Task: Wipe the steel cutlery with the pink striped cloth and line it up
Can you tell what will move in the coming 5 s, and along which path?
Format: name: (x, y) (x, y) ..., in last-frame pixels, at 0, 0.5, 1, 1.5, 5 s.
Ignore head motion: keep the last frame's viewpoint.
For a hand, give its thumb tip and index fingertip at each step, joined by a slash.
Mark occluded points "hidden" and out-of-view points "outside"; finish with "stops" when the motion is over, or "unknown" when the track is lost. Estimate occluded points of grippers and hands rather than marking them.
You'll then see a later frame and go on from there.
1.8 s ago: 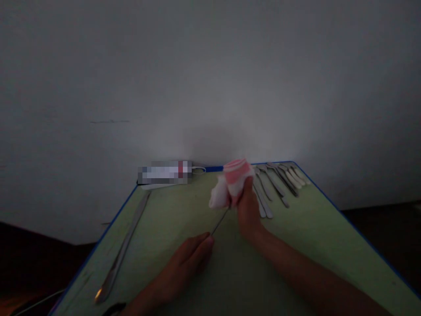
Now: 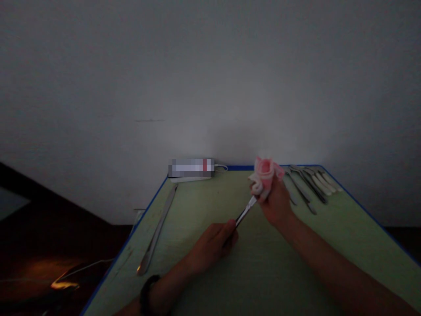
pink and white striped cloth: (265, 176) (245, 202) (253, 193) (232, 205) hidden
steel table knife: (248, 208) (249, 216) (249, 225) (249, 187) (248, 210)
left hand: (233, 219)/(233, 248) (235, 221)/(236, 247) (243, 243)/(245, 262) (237, 228)/(236, 254) (235, 229)/(222, 253)
right hand: (270, 169)/(262, 177) (252, 192)/(242, 202) (259, 185)/(249, 195) (242, 200)/(233, 208) unknown

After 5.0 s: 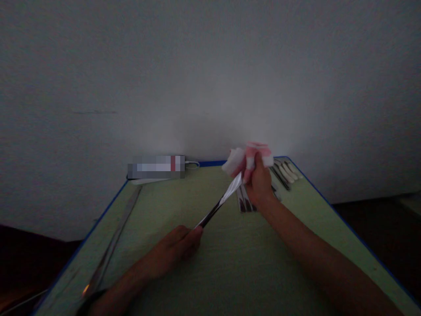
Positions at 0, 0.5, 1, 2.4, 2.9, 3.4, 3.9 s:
pink and white striped cloth: hidden (209, 190) (200, 203) hidden (202, 198) (195, 195) (195, 195)
steel table knife: (218, 206) (202, 213) (213, 180) (220, 209) (163, 201) (205, 188) (230, 180)
left hand: (202, 227)/(190, 255) (201, 224)/(197, 246) (203, 228)/(204, 242) (206, 239)/(204, 261) (164, 214)/(159, 235) unknown

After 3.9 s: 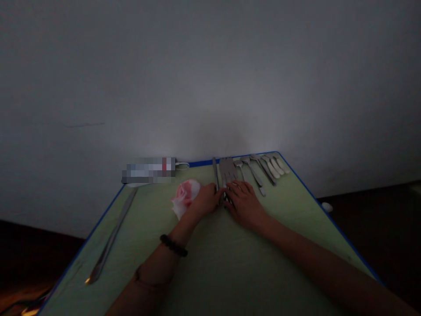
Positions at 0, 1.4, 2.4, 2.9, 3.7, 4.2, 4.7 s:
pink and white striped cloth: (185, 197) (185, 197) (185, 197) (180, 195) (185, 204) (186, 206) (181, 209)
steel table knife: (114, 232) (114, 232) (114, 232) (126, 200) (143, 222) (146, 222) (151, 222)
left hand: (222, 189)/(218, 196) (224, 187)/(217, 187) (208, 197)/(209, 195) (141, 211)/(134, 206) (142, 223)/(144, 221) (138, 235)/(146, 228) (147, 235)/(151, 226)
right hand: (225, 203)/(223, 191) (229, 202)/(224, 193) (227, 200)/(222, 191) (178, 220)/(174, 202) (179, 213)/(180, 197) (185, 211)/(182, 193) (186, 212)/(177, 196)

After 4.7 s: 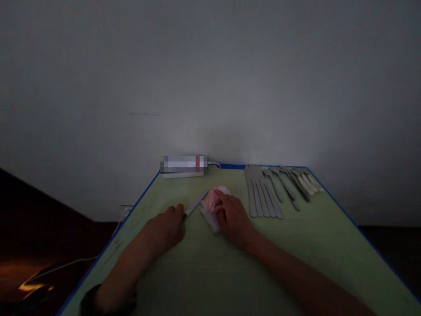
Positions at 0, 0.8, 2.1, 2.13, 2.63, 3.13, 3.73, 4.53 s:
pink and white striped cloth: (214, 206) (219, 207) (218, 208) (218, 208) (220, 208) (228, 188) (226, 186) (228, 190)
steel table knife: (185, 214) (195, 201) (197, 202) (196, 204) (206, 195) (206, 196) (224, 201) (228, 210)
left hand: (180, 226)/(182, 218) (193, 211)/(198, 197) (190, 220)/(197, 197) (188, 222)/(196, 199) (202, 207)/(207, 190) (201, 198)/(206, 199) (217, 208)/(214, 209) (224, 213)/(219, 212)
right hand: (222, 210)/(215, 193) (229, 204)/(228, 186) (228, 203)/(226, 186) (227, 203)/(226, 186) (234, 197)/(231, 190) (248, 189)/(248, 183) (246, 187)/(240, 189) (240, 184)/(234, 186)

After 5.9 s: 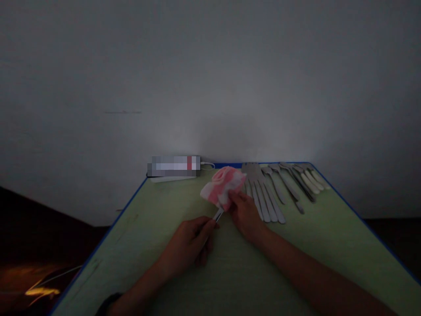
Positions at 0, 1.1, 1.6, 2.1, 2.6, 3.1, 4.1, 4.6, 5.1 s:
pink and white striped cloth: (224, 185) (228, 189) (238, 177) (251, 162) (212, 201) (211, 202) (209, 202) (247, 162) (258, 157)
steel table knife: (219, 213) (225, 224) (237, 209) (236, 207) (231, 178) (233, 183) (231, 182) (236, 205) (237, 199)
left hand: (217, 223)/(219, 233) (225, 241)/(223, 254) (221, 243)/(225, 245) (221, 235)/(223, 247) (215, 224)/(214, 244) (219, 229)/(216, 244) (217, 223)/(207, 247) (223, 241)/(212, 266) (219, 229)/(224, 232)

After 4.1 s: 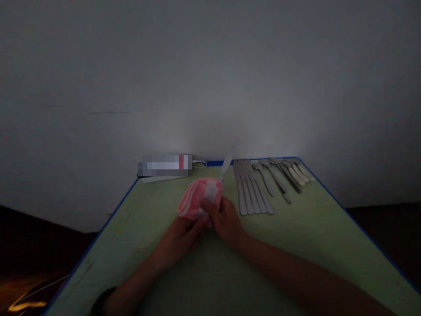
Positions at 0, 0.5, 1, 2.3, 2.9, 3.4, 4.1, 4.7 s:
pink and white striped cloth: (201, 197) (236, 158) (245, 152) (255, 147) (227, 171) (236, 155) (227, 157) (235, 160)
steel table knife: (222, 178) (227, 199) (228, 194) (234, 195) (220, 200) (216, 192) (215, 192) (223, 198)
left hand: (209, 217)/(200, 241) (214, 233)/(205, 257) (211, 223)/(216, 225) (211, 229)/(219, 219) (210, 221)/(210, 235) (206, 213)/(205, 228) (206, 214)/(205, 229) (212, 220)/(208, 237)
right hand: (205, 200)/(206, 208) (246, 158)/(240, 175) (254, 154)/(247, 178) (271, 146)/(250, 152) (232, 175)/(227, 197) (247, 154)/(237, 157) (245, 154)/(239, 156) (256, 151)/(240, 156)

